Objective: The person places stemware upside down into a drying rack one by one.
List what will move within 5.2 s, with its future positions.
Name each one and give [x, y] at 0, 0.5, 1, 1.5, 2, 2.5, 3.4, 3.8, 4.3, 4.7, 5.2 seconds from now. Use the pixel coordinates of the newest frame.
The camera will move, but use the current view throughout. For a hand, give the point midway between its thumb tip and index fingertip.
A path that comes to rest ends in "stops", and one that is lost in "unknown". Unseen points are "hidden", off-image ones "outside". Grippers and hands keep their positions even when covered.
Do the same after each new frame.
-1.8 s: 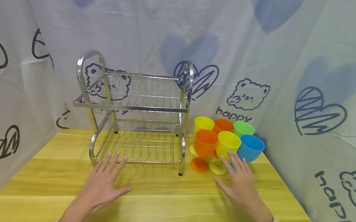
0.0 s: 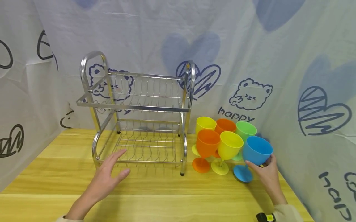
blue plastic goblet: [255, 155] [253, 154] [239, 157] [226, 159] [213, 161] [203, 165] [199, 168] [198, 166] [195, 154] [198, 155] [201, 157]
left hand: [130, 156] [137, 156] [146, 155] [159, 153] [173, 155] [185, 159] [186, 164] [182, 161] [172, 151] [175, 153] [177, 153]
right hand: [253, 152] [250, 152] [237, 154] [223, 156] [212, 160] [201, 165] [195, 168] [197, 168] [206, 160] [207, 153] [203, 154]

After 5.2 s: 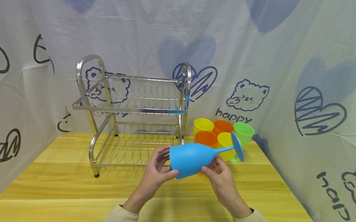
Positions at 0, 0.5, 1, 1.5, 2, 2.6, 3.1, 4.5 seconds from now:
blue plastic goblet: [197, 158] [200, 158] [212, 152] [220, 141] [218, 122] [187, 98] [161, 86] [116, 80]
left hand: [174, 155] [159, 145] [111, 118] [85, 100] [77, 96] [87, 98] stops
right hand: [200, 155] [204, 154] [214, 149] [222, 137] [221, 118] [193, 95] [170, 83] [120, 77]

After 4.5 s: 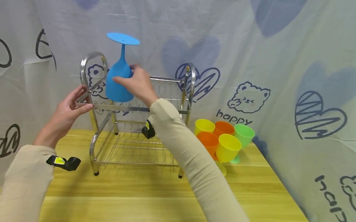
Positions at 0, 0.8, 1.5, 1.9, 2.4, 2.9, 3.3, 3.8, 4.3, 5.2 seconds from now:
blue plastic goblet: [120, 79] [114, 87] stops
left hand: [91, 95] [91, 96] [91, 96] [91, 98] [91, 105] [91, 111] [98, 115] [109, 124] [119, 132] [135, 143]
right hand: [123, 75] [118, 85] [121, 85] [127, 73] [146, 71] [187, 87] [212, 103] [227, 122] [232, 132] [224, 148]

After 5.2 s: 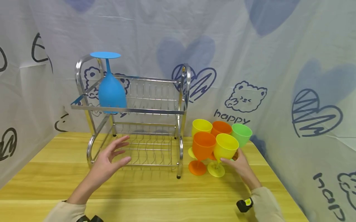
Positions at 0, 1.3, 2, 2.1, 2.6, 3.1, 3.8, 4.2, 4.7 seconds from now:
yellow plastic goblet: [224, 150] [228, 150] [213, 155] [211, 156] [201, 160] [194, 163] [194, 164] [187, 152] [184, 148]
left hand: [131, 144] [141, 142] [159, 148] [162, 149] [173, 153] [178, 156] [175, 156] [163, 148] [161, 146]
right hand: [222, 148] [224, 149] [207, 154] [205, 155] [194, 158] [187, 161] [188, 162] [196, 160] [197, 148]

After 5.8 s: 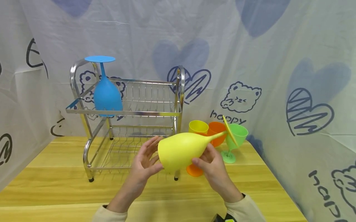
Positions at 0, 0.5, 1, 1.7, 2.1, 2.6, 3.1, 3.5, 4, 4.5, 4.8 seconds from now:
yellow plastic goblet: [186, 149] [192, 141] [191, 125] [167, 90] [153, 85] [144, 86] [135, 94] stops
left hand: [161, 146] [105, 114] [82, 102] [84, 98] [87, 100] [86, 100] [85, 101] [85, 101] [85, 101] [83, 103] [78, 106]
right hand: [189, 146] [195, 141] [195, 125] [172, 91] [157, 85] [145, 85] [138, 91] [137, 94] [143, 98] [142, 81] [158, 80]

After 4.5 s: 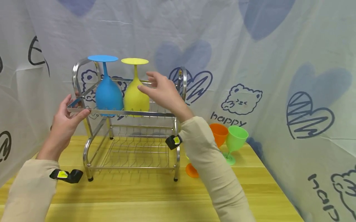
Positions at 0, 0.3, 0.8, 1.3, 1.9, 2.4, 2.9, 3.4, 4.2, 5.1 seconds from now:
orange plastic goblet: [191, 170] [191, 170] [191, 170] [191, 170] [191, 170] [200, 151] [200, 151] [195, 152] [187, 159] [182, 148]
left hand: [84, 102] [80, 105] [100, 124] [115, 131] [129, 137] [146, 144] [153, 146] [161, 148] [174, 153] [166, 146]
right hand: [144, 81] [160, 81] [198, 101] [205, 131] [204, 146] [199, 150] [199, 150] [195, 151] [187, 159] [187, 157]

